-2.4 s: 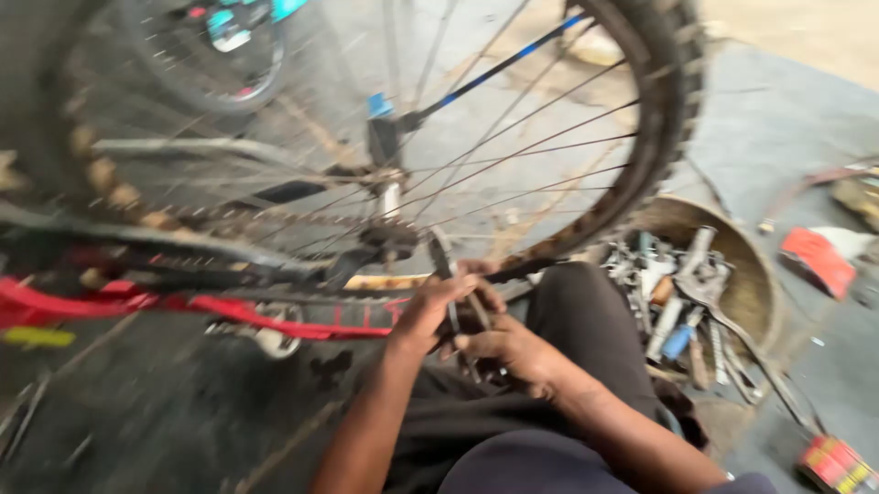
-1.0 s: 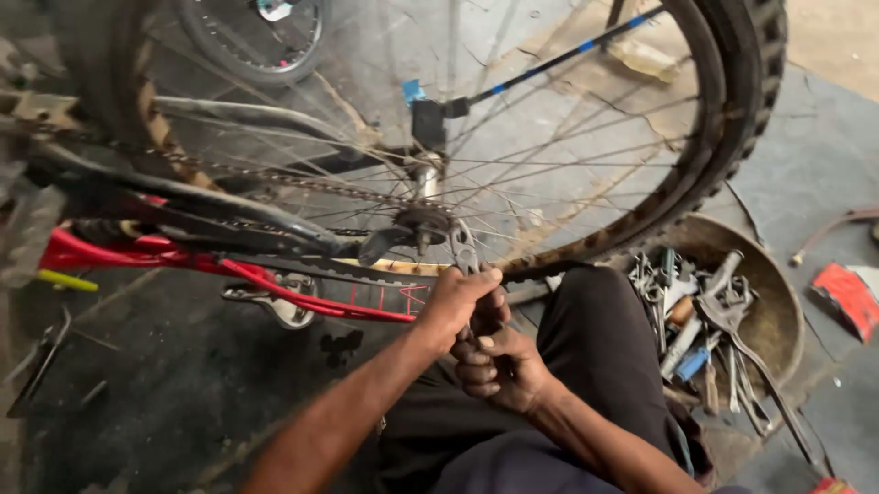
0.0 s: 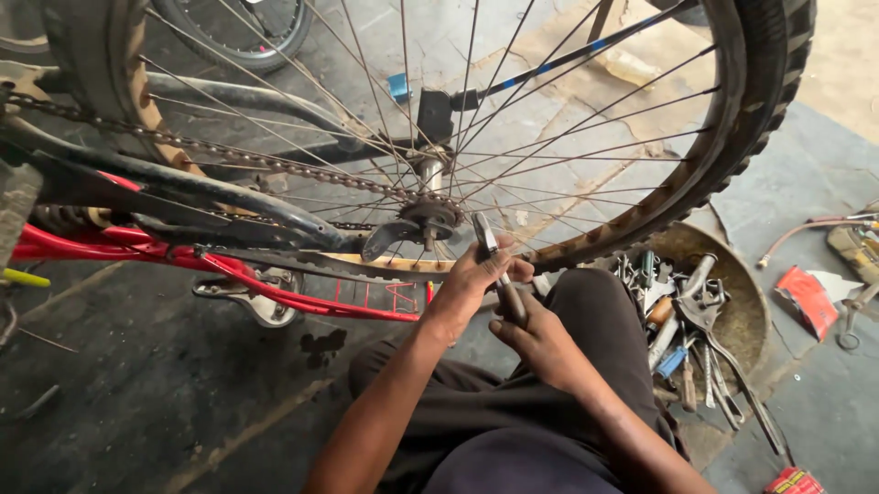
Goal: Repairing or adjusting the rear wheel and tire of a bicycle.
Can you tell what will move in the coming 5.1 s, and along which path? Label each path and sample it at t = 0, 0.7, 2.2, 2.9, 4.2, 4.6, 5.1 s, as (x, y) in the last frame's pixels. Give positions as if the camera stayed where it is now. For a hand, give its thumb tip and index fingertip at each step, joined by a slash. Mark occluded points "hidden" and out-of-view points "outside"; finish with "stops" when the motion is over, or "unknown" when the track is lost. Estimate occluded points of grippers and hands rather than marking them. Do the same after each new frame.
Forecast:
metal pliers: (497, 266) (499, 269) (457, 348) (464, 349) (608, 348) (634, 327) (597, 313)
spoked bicycle wheel with knobby tire and sprocket: (431, 176) (431, 176) (387, 175) (346, 169) hidden (364, 157) (340, 153)
left hand: (503, 251)/(512, 242) (502, 256)/(515, 241) (433, 260)/(397, 233) (421, 247)/(379, 236) unknown
right hand: (494, 325)/(498, 303) (490, 325)/(494, 310) (460, 375)/(442, 360) (460, 380)/(446, 377) (581, 395)/(570, 363) (609, 377)/(600, 331) (595, 371)/(580, 322)

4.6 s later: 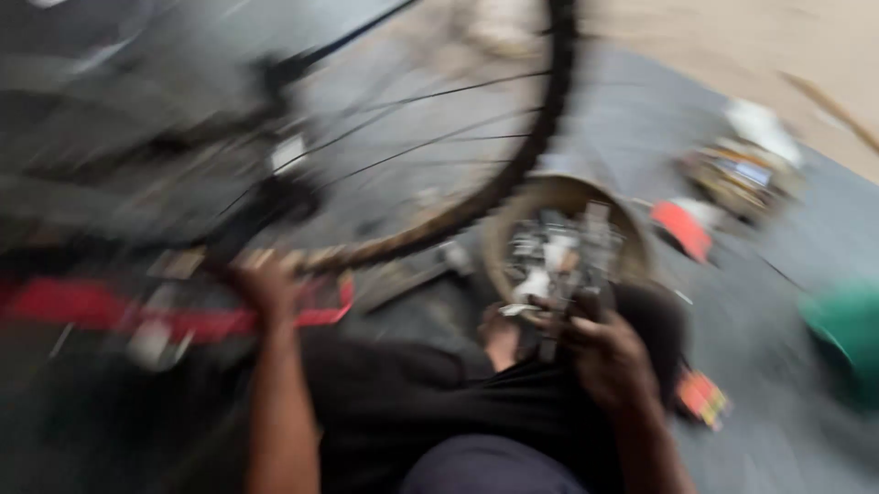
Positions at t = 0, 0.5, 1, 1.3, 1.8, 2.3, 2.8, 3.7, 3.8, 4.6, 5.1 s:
metal pliers: (588, 274) (552, 270) (555, 277) (551, 278) (547, 284) (549, 291) (547, 290) (588, 259) (587, 258) (455, 217) (380, 193)
spoked bicycle wheel with knobby tire and sprocket: (288, 158) (280, 149) (275, 157) (277, 166) (277, 163) (283, 165) (254, 168) (259, 233) (267, 241) (262, 242) (236, 267)
left hand: (309, 229)/(263, 225) (330, 246)/(269, 241) (392, 263)/(345, 250) (357, 256)/(291, 246) (383, 242)/(357, 236) (411, 233)/(401, 235) (371, 245)/(361, 246) (413, 283)/(414, 288) (420, 290)/(422, 294) (372, 339)/(354, 320) (279, 418)/(259, 410)
right hand: (577, 324)/(558, 287) (563, 323)/(537, 284) (562, 329)/(538, 292) (559, 328)/(537, 294) (555, 333)/(533, 297) (550, 336)/(526, 301) (547, 327)/(528, 290) (586, 313)/(560, 269) (586, 311)/(559, 266) (608, 175)/(603, 164) (412, 166)/(373, 154)

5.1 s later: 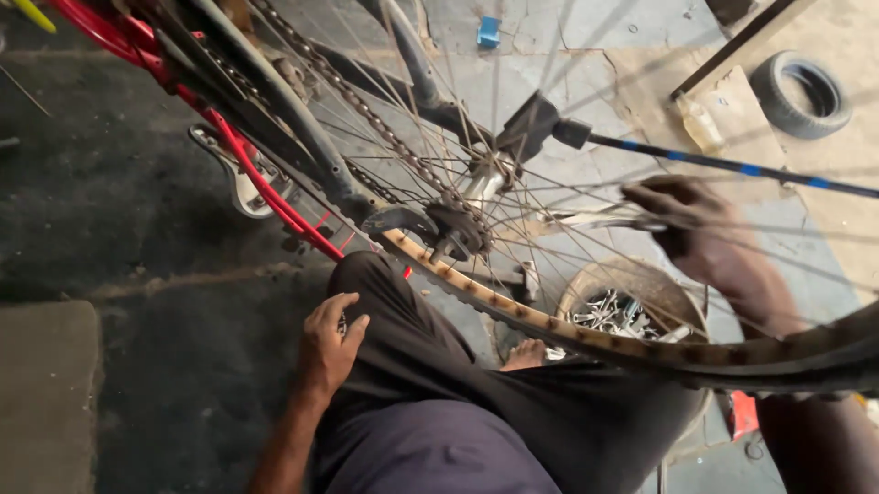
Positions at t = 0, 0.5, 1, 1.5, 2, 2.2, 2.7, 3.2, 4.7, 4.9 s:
metal pliers: (604, 220) (571, 220) (566, 219) (558, 220) (564, 240) (562, 248) (565, 234) (555, 217) (541, 254) (532, 252)
spoked bicycle wheel with knobby tire and sprocket: (483, 188) (483, 188) (483, 188) (483, 188) (483, 188) (483, 188) (483, 188) (474, 208) (493, 211) (489, 211)
left hand: (364, 316)/(354, 296) (394, 310)/(380, 280) (463, 279)/(435, 250) (449, 280)/(430, 271) (454, 291)/(439, 272) (466, 294)/(446, 280) (489, 310)/(470, 290) (439, 276)/(418, 253) (416, 258)/(406, 255) (420, 262)/(405, 251)
right hand: (657, 222)/(636, 186) (607, 220)/(590, 187) (608, 219)/(589, 194) (599, 219)/(587, 190) (594, 244)/(588, 228) (594, 260)/(586, 237) (602, 243)/(589, 210) (569, 225)/(549, 204) (546, 274)/(540, 272) (546, 277)/(542, 270)

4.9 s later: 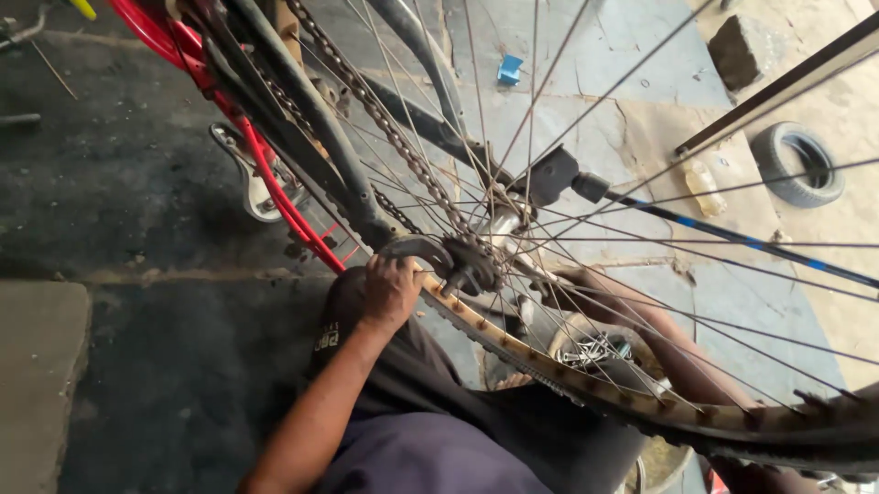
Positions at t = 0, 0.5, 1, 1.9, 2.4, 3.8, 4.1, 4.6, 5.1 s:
metal pliers: (537, 274) (531, 248) (527, 250) (532, 249) (538, 269) (526, 244) (522, 248) (510, 263) (517, 256)
spoked bicycle wheel with knobby tire and sprocket: (500, 231) (480, 220) (481, 219) (481, 219) (487, 226) (492, 234) (492, 234) (492, 234) (490, 222)
left hand: (426, 274)/(413, 261) (443, 287)/(422, 267) (480, 323)/(466, 294) (481, 320)/(466, 295) (475, 316)/(458, 293) (462, 307)/(448, 278) (461, 307)/(444, 285) (471, 313)/(453, 289) (500, 340)/(487, 294)
right hand: (548, 299)/(544, 292) (547, 262)/(552, 222) (539, 264)/(541, 225) (548, 256)/(545, 230) (544, 261)/(541, 256) (534, 257)/(524, 228) (526, 257)/(522, 236) (513, 269)/(514, 250) (519, 281)/(518, 278)

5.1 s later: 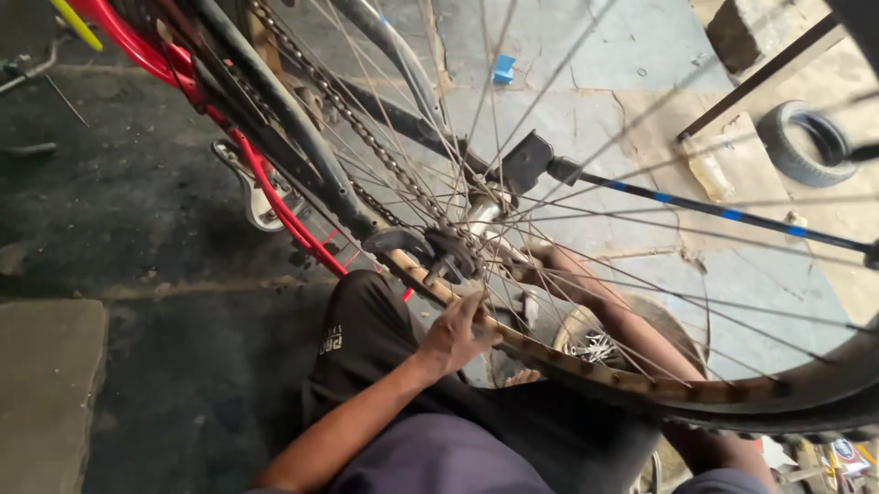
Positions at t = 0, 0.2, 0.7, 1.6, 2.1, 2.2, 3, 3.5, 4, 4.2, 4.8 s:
metal pliers: (511, 254) (529, 247) (524, 232) (511, 231) (510, 242) (503, 247) (505, 227) (501, 235) stops
left hand: (495, 338)/(482, 292) (480, 337)/(473, 295) (477, 279)/(467, 259) (482, 245)/(473, 244) (477, 256)/(476, 244) (463, 257)/(478, 238) (487, 252)/(483, 251) (478, 243)/(474, 237) (477, 240)/(470, 236) (478, 243)/(472, 238) (481, 256)/(482, 242)
right hand: (513, 278)/(514, 275) (540, 269)/(529, 269) (523, 248)/(527, 205) (516, 244)/(512, 217) (521, 271)/(527, 259) (523, 275)/(526, 257) (514, 245)/(509, 209) (508, 249)/(503, 231) (516, 238)/(504, 236) (509, 252)/(502, 232) (506, 251)/(508, 240)

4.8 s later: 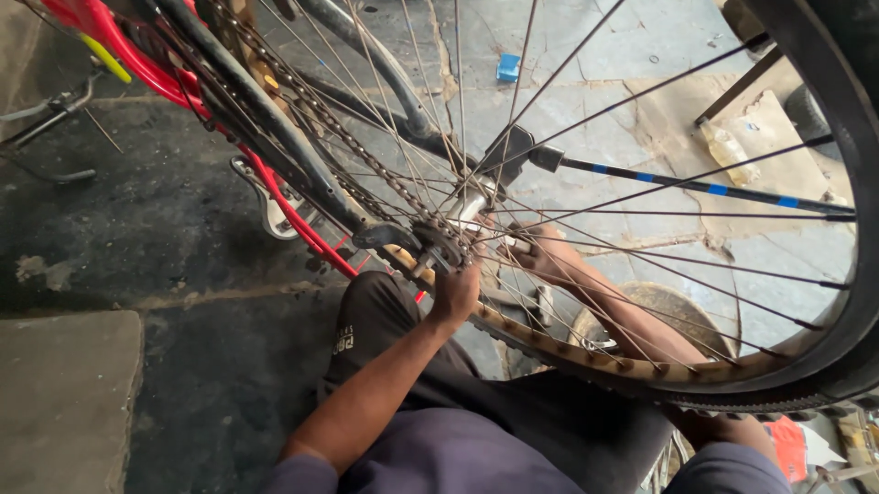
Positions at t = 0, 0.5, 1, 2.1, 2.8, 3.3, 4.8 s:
metal pliers: (505, 240) (505, 240) (506, 241) (510, 239) (512, 241) (536, 252) (523, 231)
spoked bicycle wheel with knobby tire and sprocket: (470, 209) (470, 209) (470, 209) (470, 209) (470, 209) (495, 207) (469, 197)
left hand: (483, 257)/(483, 244) (485, 253)/(484, 243) (483, 256)/(484, 244) (475, 267)/(485, 248) (481, 260)/(489, 246) (501, 256)/(497, 244) (477, 270)/(475, 264)
right hand: (507, 251)/(508, 239) (505, 254)/(508, 239) (508, 253)/(509, 241) (511, 253)/(515, 243) (509, 258)/(519, 246) (538, 283)/(539, 278) (532, 239)/(537, 210)

